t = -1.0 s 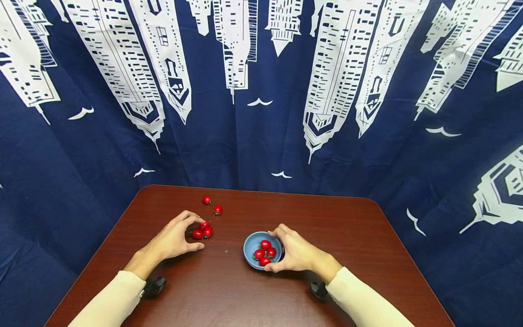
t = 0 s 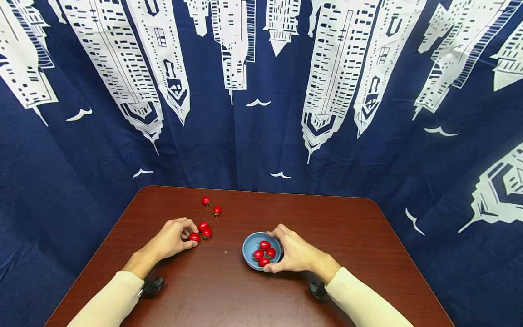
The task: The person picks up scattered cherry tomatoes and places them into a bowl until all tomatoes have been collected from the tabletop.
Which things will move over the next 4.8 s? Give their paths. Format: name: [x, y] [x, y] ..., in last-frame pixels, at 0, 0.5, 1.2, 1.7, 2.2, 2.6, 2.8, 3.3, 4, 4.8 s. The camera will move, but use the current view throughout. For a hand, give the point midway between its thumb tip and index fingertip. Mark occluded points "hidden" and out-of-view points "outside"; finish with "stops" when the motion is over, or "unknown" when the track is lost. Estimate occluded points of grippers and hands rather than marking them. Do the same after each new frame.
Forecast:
red cherry tomato: [194, 238] [196, 235] [217, 230] [241, 232] [254, 236] [256, 236] [254, 244] stops
left hand: [202, 239] [205, 237] [225, 232] [248, 234] [261, 238] [264, 239] [266, 236] [265, 236] [252, 233] [221, 228]

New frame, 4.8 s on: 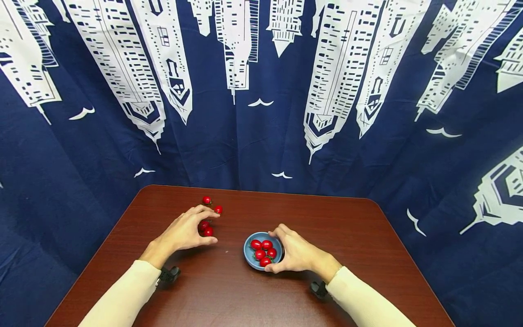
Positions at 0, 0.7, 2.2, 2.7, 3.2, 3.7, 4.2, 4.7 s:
red cherry tomato: [204, 225] [204, 225] [202, 221] [210, 225] [217, 229] [233, 239] [244, 243] [251, 245]
left hand: [223, 228] [210, 226] [209, 222] [217, 227] [226, 230] [240, 240] [253, 245] [261, 245]

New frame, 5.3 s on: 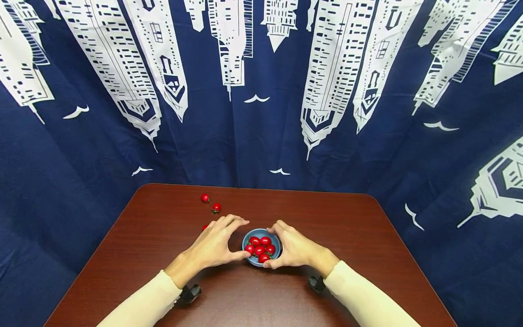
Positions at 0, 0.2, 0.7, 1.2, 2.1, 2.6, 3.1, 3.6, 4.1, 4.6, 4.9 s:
red cherry tomato: [205, 227] [205, 227] [205, 227] [205, 227] [205, 227] [206, 229] [205, 229] [208, 229] [217, 229] [233, 232] [245, 232]
left hand: [255, 239] [249, 236] [236, 229] [223, 229] [217, 230] [216, 232] [215, 232] [218, 231] [227, 230] [243, 234] [254, 233]

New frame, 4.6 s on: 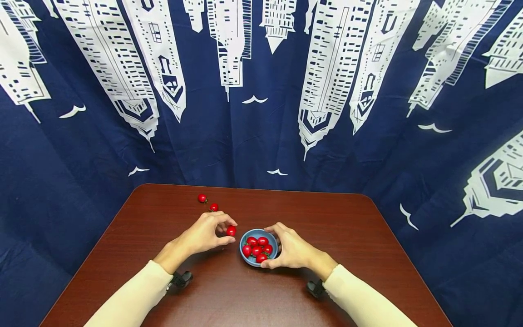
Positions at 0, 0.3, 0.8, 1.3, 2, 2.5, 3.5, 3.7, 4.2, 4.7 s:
red cherry tomato: [231, 232] [242, 232] [256, 231] stops
left hand: [241, 234] [252, 234] [266, 234] [270, 233] [265, 230] [253, 221] [226, 213] [224, 213] stops

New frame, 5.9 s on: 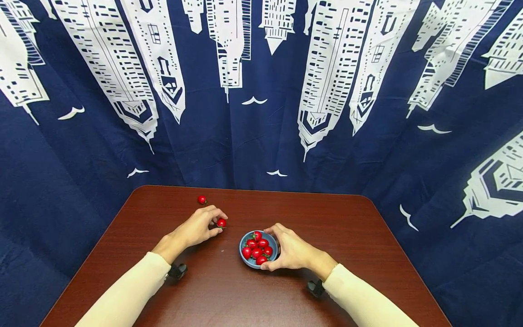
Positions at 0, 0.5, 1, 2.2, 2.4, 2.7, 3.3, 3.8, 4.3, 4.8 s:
red cherry tomato: [221, 223] [232, 229] [242, 238] [254, 254] stops
left hand: [229, 225] [239, 232] [249, 241] [262, 253] [260, 253] [260, 249] [247, 230] [231, 217] [218, 202] [214, 202]

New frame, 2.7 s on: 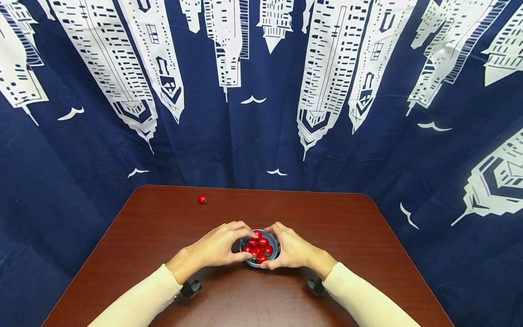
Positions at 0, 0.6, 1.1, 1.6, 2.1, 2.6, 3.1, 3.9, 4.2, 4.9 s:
red cherry tomato: [202, 199] [202, 199] [202, 199] [202, 199] [202, 199] [203, 205] [206, 207] [214, 211] [220, 215] [246, 227]
left hand: [260, 248] [246, 230] [230, 216] [218, 201] [214, 202] [214, 207] [215, 206] [224, 212] [230, 216] [255, 230]

